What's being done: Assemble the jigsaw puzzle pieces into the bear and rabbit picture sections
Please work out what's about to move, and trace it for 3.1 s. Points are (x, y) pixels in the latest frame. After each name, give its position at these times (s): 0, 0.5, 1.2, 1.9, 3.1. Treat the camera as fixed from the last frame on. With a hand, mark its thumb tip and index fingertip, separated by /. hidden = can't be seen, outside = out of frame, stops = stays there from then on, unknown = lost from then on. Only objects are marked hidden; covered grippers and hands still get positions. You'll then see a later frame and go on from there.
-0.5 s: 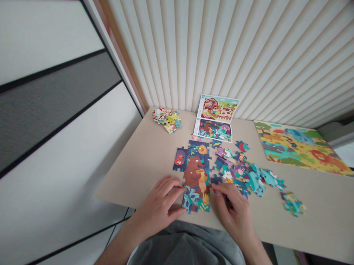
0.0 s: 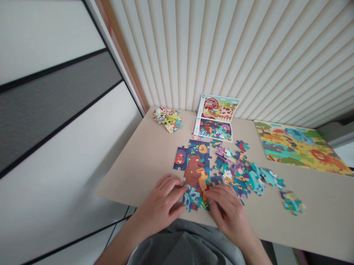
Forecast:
teal leaf puzzle piece: (192, 198) (182, 197) (184, 199) (181, 197) (167, 187)
left hand: (181, 205)/(189, 189) (180, 211)/(174, 201) (179, 206)/(178, 203) (186, 208)/(179, 203) (159, 192)/(164, 179)
right hand: (212, 201)/(203, 196) (212, 199)/(203, 194) (211, 199)/(203, 193) (212, 198)/(204, 193) (257, 219)/(252, 209)

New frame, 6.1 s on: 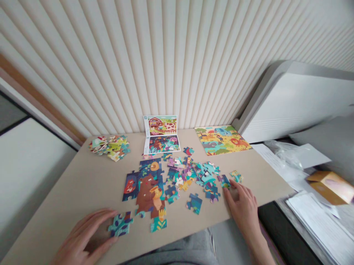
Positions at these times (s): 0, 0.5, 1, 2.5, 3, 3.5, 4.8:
light purple puzzle piece: (175, 162) (175, 162) (175, 162) (175, 162) (183, 150) stops
right hand: (226, 190)/(230, 182) (211, 184)/(213, 174) (194, 169)/(191, 161) (183, 159)/(181, 150) (185, 154)/(183, 147) (184, 155)/(183, 150) (186, 182)/(185, 171)

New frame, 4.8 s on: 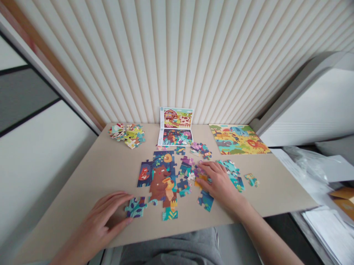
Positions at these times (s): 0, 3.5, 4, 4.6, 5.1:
navy puzzle piece with red tab: hidden hidden hidden (226, 170) (185, 202)
right hand: (198, 178)/(197, 167) (246, 178)/(251, 171) (243, 173)/(239, 169) (223, 172)/(223, 162) (194, 210)/(186, 187)

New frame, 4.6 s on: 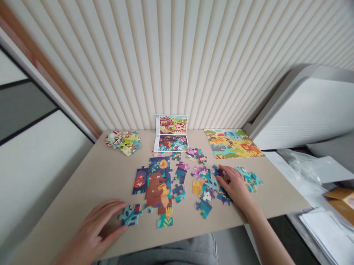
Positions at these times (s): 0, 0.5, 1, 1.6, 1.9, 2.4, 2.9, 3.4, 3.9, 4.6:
navy puzzle piece with red tab: (221, 174) (180, 208) (167, 217) (168, 214) (180, 202) (179, 196) stops
left hand: (122, 226)/(124, 206) (124, 225)/(126, 207) (124, 225)/(127, 207) (124, 225)/(128, 207) (125, 227)/(128, 206) (123, 229)/(127, 208) (120, 231)/(126, 209) (119, 234)/(125, 211) (122, 230)/(127, 209) (122, 228)/(128, 208)
right hand: (218, 177)/(218, 167) (188, 217)/(181, 193) (173, 229)/(173, 203) (176, 225)/(176, 198) (187, 214)/(190, 192) (186, 209)/(187, 188) stops

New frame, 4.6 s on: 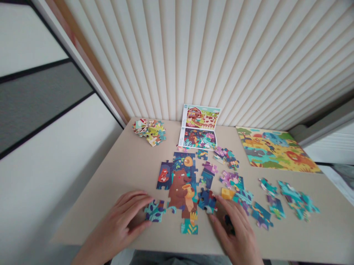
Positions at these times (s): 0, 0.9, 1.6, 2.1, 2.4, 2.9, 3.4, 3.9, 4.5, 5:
teal leaf puzzle piece: (155, 211) (155, 211) (155, 214) (155, 219) (155, 222) (171, 228) (175, 224) (178, 224) stops
left hand: (146, 218)/(152, 200) (146, 220)/(153, 200) (147, 223)/(153, 203) (149, 231)/(154, 209) (146, 230)/(153, 212) (164, 237)/(169, 214) (168, 234)/(173, 214) (169, 229)/(173, 223) (172, 237)/(181, 219) (169, 243)/(181, 217)
right hand: (215, 217)/(218, 199) (214, 216)/(216, 198) (214, 217)/(216, 199) (214, 216)/(215, 199) (213, 216)/(215, 199) (214, 216)/(214, 200) (213, 217)/(212, 204) (214, 217)/(212, 206) (213, 217)/(211, 206) (213, 216)/(213, 201)

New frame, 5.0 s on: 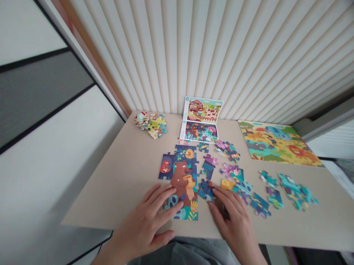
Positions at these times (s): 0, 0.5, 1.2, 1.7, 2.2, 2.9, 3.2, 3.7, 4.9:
teal leaf puzzle piece: (179, 211) (176, 212) (176, 212) (176, 212) (176, 212) (176, 212) (176, 212) (176, 212) (161, 217)
navy puzzle piece with red tab: (207, 190) (211, 192) (178, 209) (149, 181) (157, 184) (160, 186) (182, 190) (191, 187) (208, 169)
assembled bear puzzle section: (182, 177) (182, 177) (182, 177) (182, 177) (182, 177) (182, 177) (182, 177) (182, 177) (172, 179)
navy, teal and orange puzzle piece: hidden hidden (206, 188) (206, 188) (207, 187) (215, 189) hidden hidden hidden
left hand: (170, 228)/(182, 205) (142, 196)/(148, 187) (174, 215)/(174, 198) (147, 191)/(141, 177) (151, 193)/(149, 178) (155, 195)/(153, 180) (179, 197)/(176, 182) (189, 198)/(189, 174) (162, 195)/(169, 174)
right hand: (213, 205)/(213, 192) (219, 207)/(220, 195) (192, 222)/(187, 210) (214, 203)/(211, 193) (206, 197)/(208, 182) (214, 198)/(212, 185) (200, 209)/(199, 190) (198, 197)/(193, 179) (210, 178)/(210, 164)

